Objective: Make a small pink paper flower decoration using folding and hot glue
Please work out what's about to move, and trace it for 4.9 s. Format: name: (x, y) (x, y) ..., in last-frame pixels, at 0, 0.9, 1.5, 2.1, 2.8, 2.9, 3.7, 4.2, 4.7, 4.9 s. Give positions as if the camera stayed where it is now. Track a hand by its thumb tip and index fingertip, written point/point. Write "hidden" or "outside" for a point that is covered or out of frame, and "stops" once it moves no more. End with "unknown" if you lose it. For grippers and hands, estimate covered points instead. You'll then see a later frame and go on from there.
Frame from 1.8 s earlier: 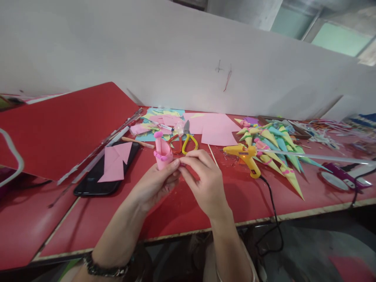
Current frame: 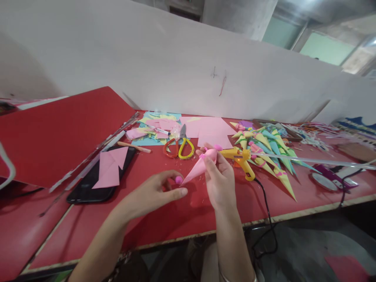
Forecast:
pink paper cone with magenta trim: (201, 164) (184, 165) (180, 165) (176, 162) (178, 164) (178, 164) (180, 166) (181, 169) (179, 169) (178, 170)
left hand: (186, 190)/(182, 187) (186, 180)/(185, 175) (186, 174)/(184, 179) (184, 169)/(177, 181) (184, 171)/(180, 182) (185, 172)/(181, 181) (188, 175)/(183, 181) (189, 181)/(182, 186) (189, 182)/(177, 191) (188, 182)/(176, 193)
right hand: (202, 157)/(202, 144) (176, 168)/(180, 155) (198, 158)/(196, 157) (198, 158)/(194, 158) (183, 167)/(179, 165) (184, 167)/(179, 165) (189, 171)/(184, 165) (188, 172)/(185, 173) (188, 173)/(182, 172) (187, 174)/(183, 161)

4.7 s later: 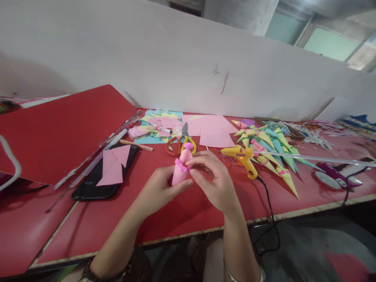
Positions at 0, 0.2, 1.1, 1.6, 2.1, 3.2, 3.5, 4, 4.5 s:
pink paper cone with magenta trim: (182, 167) (181, 167) (190, 173) (189, 183) (189, 183) (189, 183) (189, 183) (187, 180) (183, 165)
small magenta clay lump: hidden hidden (166, 163) (179, 166) (178, 166) hidden hidden hidden hidden
left hand: (192, 179)/(180, 188) (191, 179)/(179, 190) (171, 161)/(176, 156) (178, 161)/(179, 149) (184, 164)/(184, 169) (177, 163)/(180, 161) (190, 180)/(180, 172) (189, 184)/(180, 181) (186, 171)/(180, 162)
right hand: (191, 171)/(185, 169) (190, 171)/(186, 158) (190, 165)/(192, 159) (184, 169)/(182, 158) (183, 168)/(174, 162) (203, 155)/(197, 152) (200, 156)/(195, 153) (197, 158)/(194, 154) (198, 157)/(196, 160)

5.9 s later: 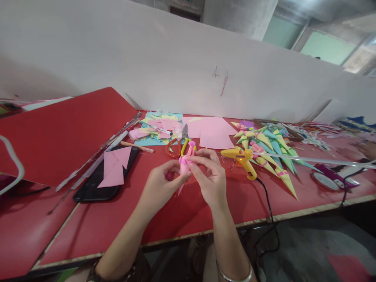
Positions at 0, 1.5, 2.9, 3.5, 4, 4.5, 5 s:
left hand: (190, 170)/(187, 170) (190, 171)/(186, 169) (191, 171)/(191, 166) (191, 171)/(193, 170) (191, 173)/(193, 168) (191, 171)/(192, 168) (194, 174)/(186, 161)
right hand: (192, 164)/(186, 158) (191, 164)/(195, 148) (190, 167)/(193, 148) (190, 166)/(197, 146) (189, 166)/(196, 145) (187, 165)/(191, 145) (192, 161)/(204, 144)

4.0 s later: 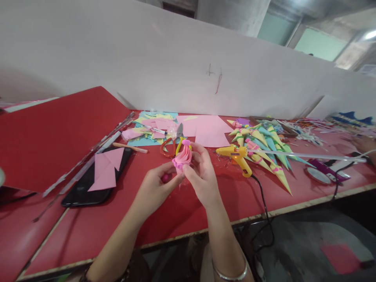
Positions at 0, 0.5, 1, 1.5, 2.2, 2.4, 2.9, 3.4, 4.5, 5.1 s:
pink paper cone with magenta trim: (183, 159) (182, 158) (184, 161) (182, 157) (182, 181) (184, 185) (190, 195) stops
small magenta clay lump: (166, 179) (166, 177) (167, 179) (160, 173) (149, 164) (150, 163) (173, 176) (176, 166) hidden hidden
left hand: (185, 173)/(187, 168) (185, 171)/(187, 168) (188, 175)/(181, 161) (182, 170)/(179, 160) (156, 167)/(162, 157) (157, 162)/(162, 149) (174, 165)/(182, 157) (171, 159)/(183, 161) (178, 163)/(179, 170) (191, 178)/(184, 175)
right hand: (183, 166)/(189, 145) (180, 165)/(185, 145) (185, 161)/(198, 144) (182, 169)/(194, 139) (180, 174)/(184, 161) (179, 179)/(184, 170) (179, 173)/(170, 167) (178, 168)/(172, 161) (180, 166)/(171, 165) (214, 152)/(211, 145)

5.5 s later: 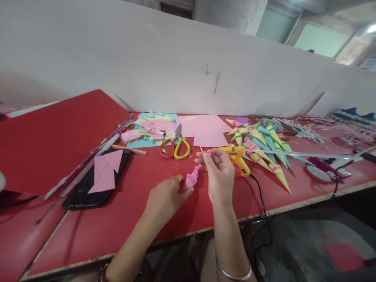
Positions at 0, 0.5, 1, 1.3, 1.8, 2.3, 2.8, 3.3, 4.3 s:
pink paper cone with magenta trim: (192, 179) (172, 163) (171, 164) (170, 163) (171, 164) (170, 166) (171, 168) (171, 167) (179, 186)
small magenta clay lump: hidden hidden (166, 175) (165, 175) (162, 175) (158, 178) (157, 178) (158, 179) hidden
left hand: (190, 187)/(182, 192) (179, 171)/(177, 176) (181, 171)/(181, 173) (180, 171)/(178, 175) (178, 171)/(174, 177) (175, 176)/(173, 177) (175, 177)/(173, 178) (176, 178)/(170, 183) (151, 161)/(156, 148)
right hand: (207, 152)/(208, 154) (206, 152)/(201, 153) (183, 164)/(176, 160) (182, 165)/(174, 160) (181, 168)/(179, 155) (177, 171)/(179, 167) (179, 172)/(179, 168) (179, 171)/(179, 169) (177, 178)/(180, 163)

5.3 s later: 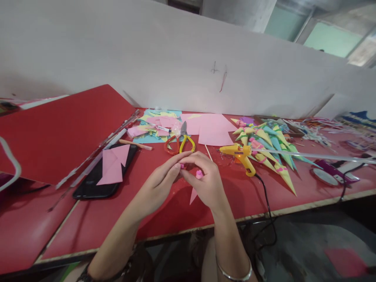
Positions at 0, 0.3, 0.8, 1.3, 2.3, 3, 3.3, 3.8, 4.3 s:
pink paper cone with magenta trim: (196, 184) (196, 184) (196, 184) (202, 176) (180, 153) (187, 159) (189, 160) (191, 161) (190, 164)
left hand: (182, 164)/(190, 152) (183, 161)/(190, 156) (178, 165)/(188, 160) (196, 187)/(191, 188) (185, 161)/(184, 173) (194, 170)/(196, 174) (196, 174)/(199, 179) (196, 175)/(198, 181) (194, 178)/(192, 188)
right hand: (182, 168)/(177, 167) (181, 170)/(178, 176) (212, 154)/(209, 149) (204, 153)/(205, 150) (216, 148)/(207, 151) (208, 152)/(205, 149) (201, 156)/(196, 151) (198, 157)/(191, 155) (196, 161)/(194, 149)

